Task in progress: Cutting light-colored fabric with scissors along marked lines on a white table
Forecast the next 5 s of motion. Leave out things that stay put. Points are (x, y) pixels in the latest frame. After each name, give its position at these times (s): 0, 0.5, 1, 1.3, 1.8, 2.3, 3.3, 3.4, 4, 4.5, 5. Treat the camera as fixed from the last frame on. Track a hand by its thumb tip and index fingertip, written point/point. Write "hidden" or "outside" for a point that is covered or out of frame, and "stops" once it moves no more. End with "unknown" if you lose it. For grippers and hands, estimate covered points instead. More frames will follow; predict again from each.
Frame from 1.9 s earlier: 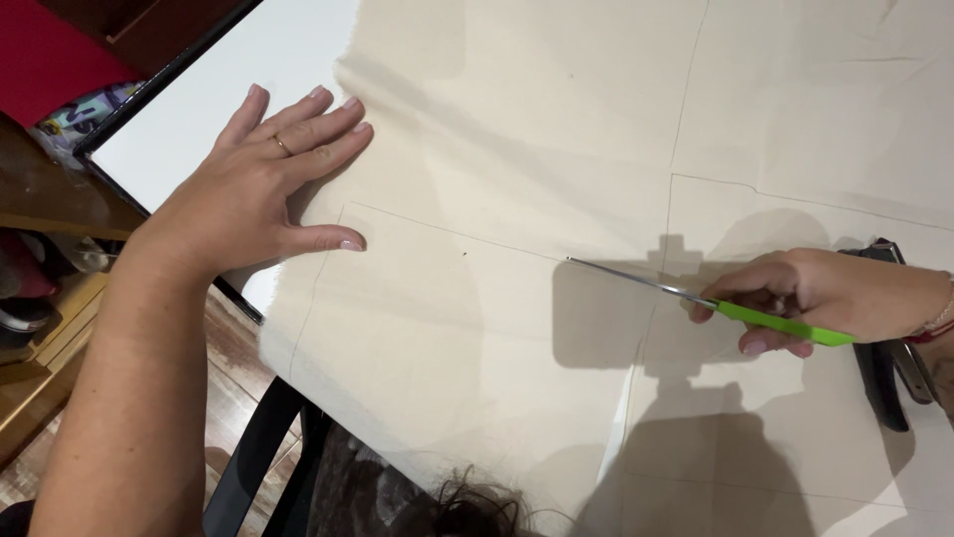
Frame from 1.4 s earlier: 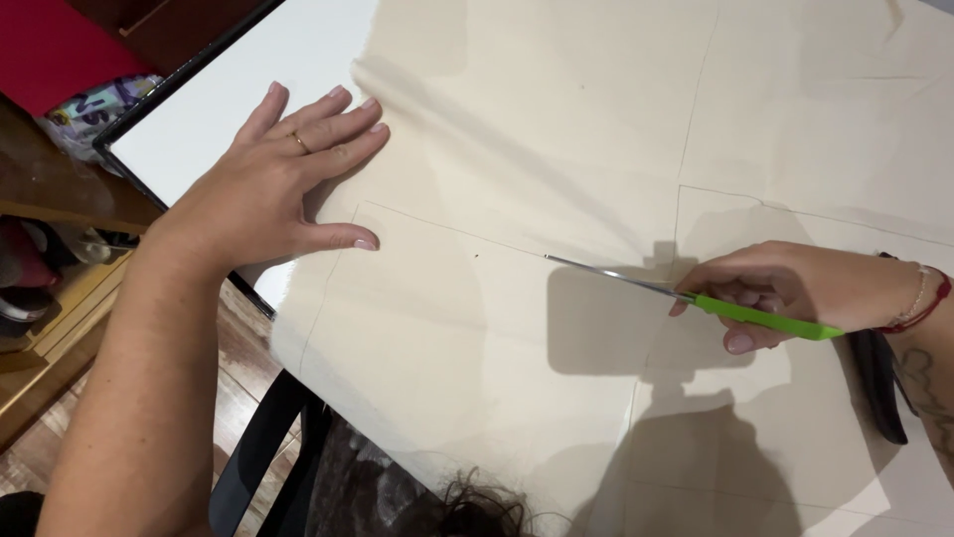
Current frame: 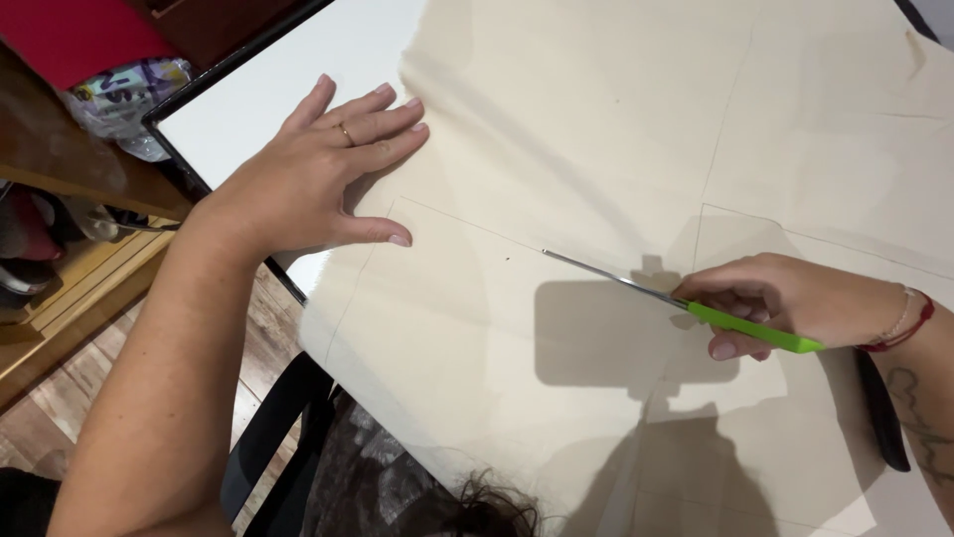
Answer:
green-handled scissors: (687, 306) (689, 310) (659, 296) (658, 299) (629, 289) (628, 285) (594, 274) (594, 275) (595, 274) (589, 266) (560, 258)
left hand: (399, 243)/(426, 126) (400, 246)/(423, 128) (400, 249)/(419, 131) (398, 250)/(417, 135) (398, 254)/(415, 137) (402, 250)/(416, 133) (389, 243)/(409, 134) stops
right hand: (709, 354)/(682, 332) (708, 359)/(668, 327) (679, 345)/(647, 317) (675, 348)/(633, 318) (646, 338)/(639, 327) (638, 328)/(636, 322) (602, 313)/(629, 304) (601, 313)/(623, 307) (602, 316)/(630, 305) (598, 309)/(622, 298) (566, 301)/(605, 278)

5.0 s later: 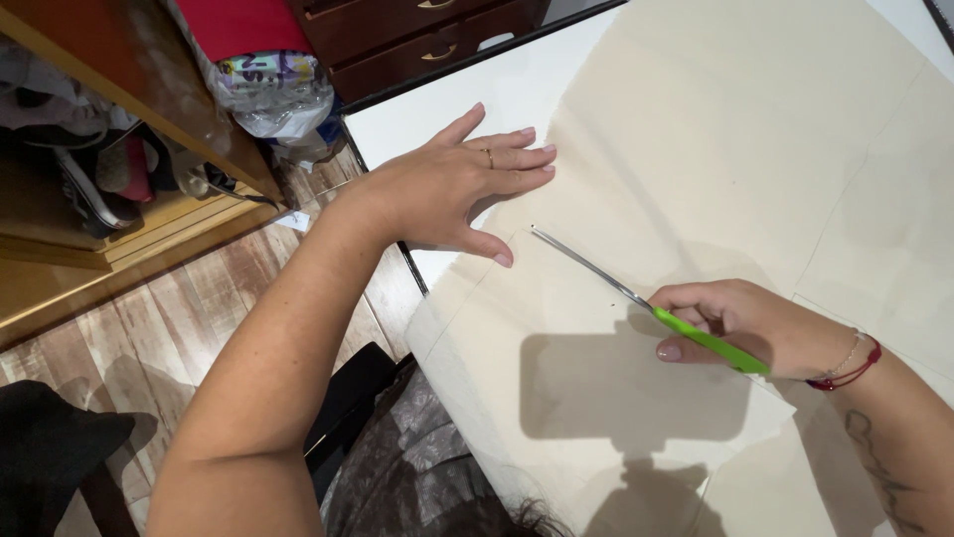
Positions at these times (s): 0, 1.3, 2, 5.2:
green-handled scissors: (656, 312) (624, 287) (595, 265) hidden
right hand: (654, 352)/(698, 340) (624, 327)/(672, 318) (589, 304)/(635, 300) unknown

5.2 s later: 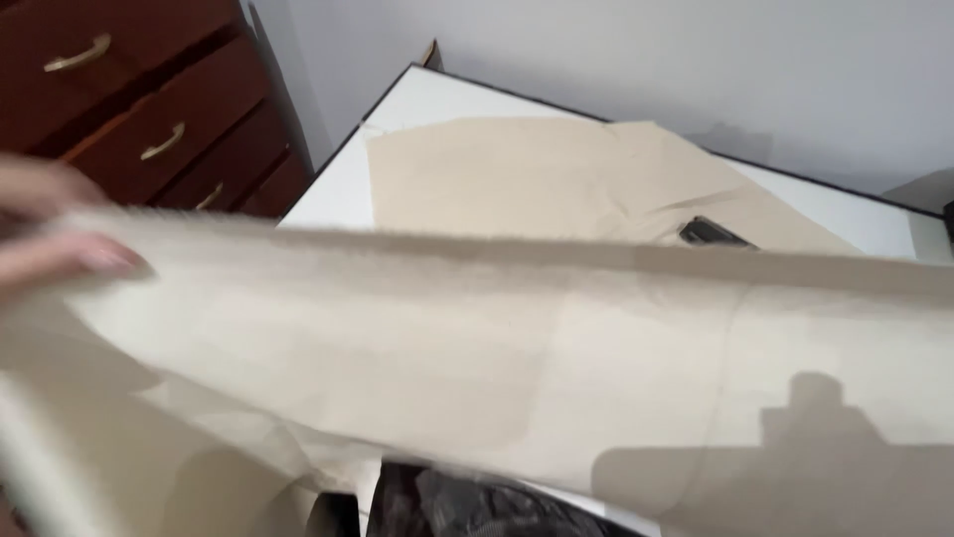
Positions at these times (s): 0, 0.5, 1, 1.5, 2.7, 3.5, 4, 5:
green-handled scissors: hidden hidden (888, 428) (757, 450) outside outside outside outside
tapered cream fabric panel: hidden (575, 309) (562, 329) (567, 329) (562, 357) (580, 365) (581, 365) (573, 360)

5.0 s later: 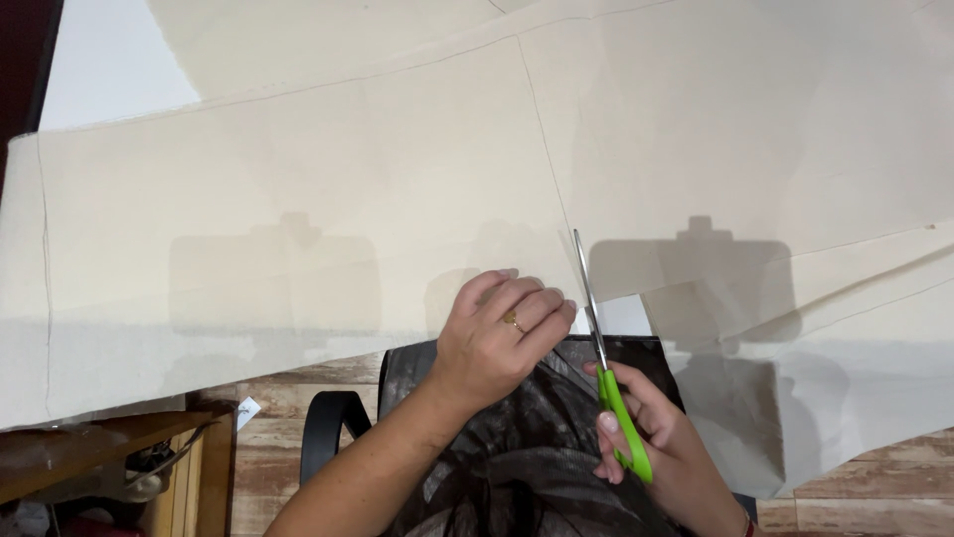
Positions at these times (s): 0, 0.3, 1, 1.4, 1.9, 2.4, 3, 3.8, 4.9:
green-handled scissors: (604, 368) (608, 369) (599, 317) (597, 321) (599, 295) (593, 265) (591, 265) (604, 273) (580, 234)
left hand: (561, 300)/(566, 309) (561, 301)/(570, 310) (566, 307)/(571, 315) (563, 310)/(570, 318) (564, 309)/(572, 317) (562, 311)/(572, 322) (564, 317)/(573, 325) outside/(436, 2) outside/(440, 8)
right hand: (597, 417)/(581, 367) (602, 419)/(585, 368) (597, 369)/(584, 325) (592, 368)/(579, 328) (602, 337)/(579, 314) (587, 311)/(564, 293) (580, 313)/(561, 281) (591, 327)/(577, 284) (567, 279)/(553, 258)

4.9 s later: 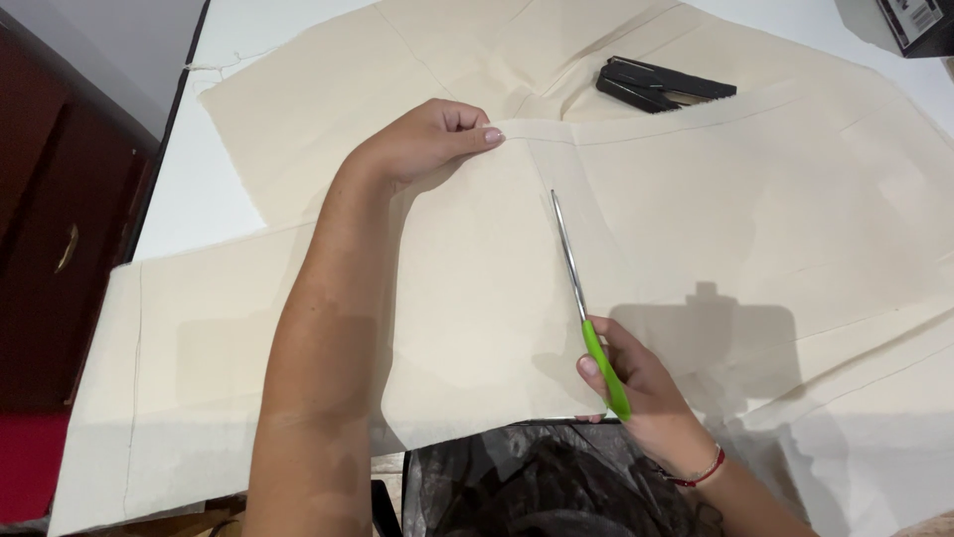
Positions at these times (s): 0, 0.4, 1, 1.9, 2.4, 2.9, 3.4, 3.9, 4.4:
green-handled scissors: (586, 319) (580, 310) (576, 288) (569, 246) (568, 252) (561, 205) (558, 209) (682, 157) outside
tapered cream fabric panel: (544, 276) (540, 271) (544, 271) (545, 273) (541, 272) (544, 272) (541, 273) (772, 234) (772, 234)
rectangular cream fabric piece: hidden hidden hidden hidden hidden hidden hidden (351, 341) (388, 356)
left hand: (501, 135)/(460, 152) (499, 173)/(484, 168) (507, 177)/(507, 163) (506, 179)/(507, 165) (504, 176)/(503, 165) (504, 180)/(502, 167) (506, 179)/(502, 168) (486, 196)/(474, 179) (535, 181)/(504, 167)
right hand: (577, 360)/(564, 341) (573, 348)/(562, 323) (578, 321)/(568, 297) (562, 276)/(550, 248) (560, 286)/(548, 260) (554, 236)/(544, 217) (546, 244)/(538, 222) (653, 213)/(662, 164) (899, 221)/outside

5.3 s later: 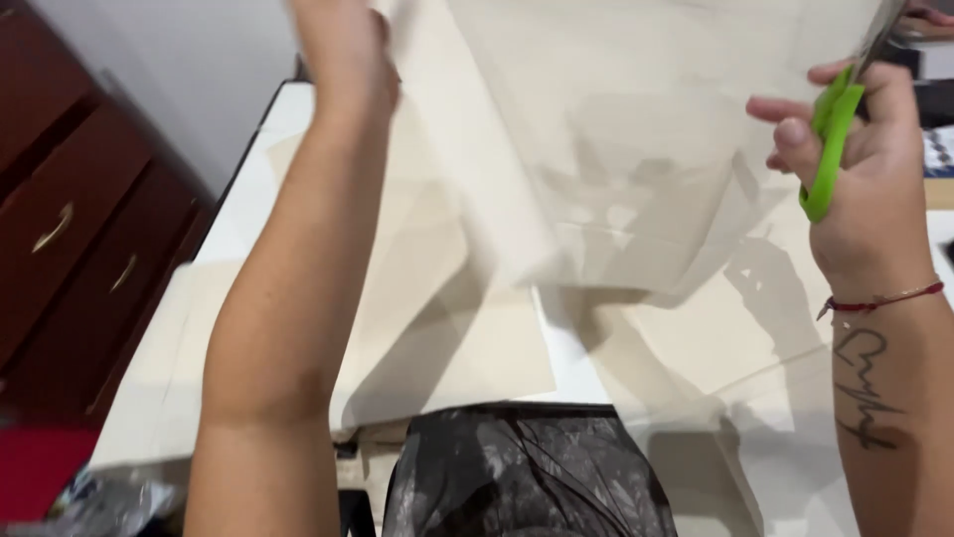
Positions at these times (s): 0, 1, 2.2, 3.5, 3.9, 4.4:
green-handled scissors: (850, 82) (403, 182) (626, 122) outside outside outside
black stapler: (614, 150) (614, 150) (614, 146) (403, 276) stops
tapered cream fabric panel: (611, 134) (304, 308) (432, 313) (441, 325) (438, 337) (431, 333)
left hand: outside (187, 432)/(160, 411) (458, 485)/(438, 438) (463, 503)/(477, 493) (456, 507)/(470, 487) (454, 497)/(467, 478)
right hand: (784, 111)/(827, 81) (400, 222)/(420, 184) (626, 159)/(642, 109) outside outside outside

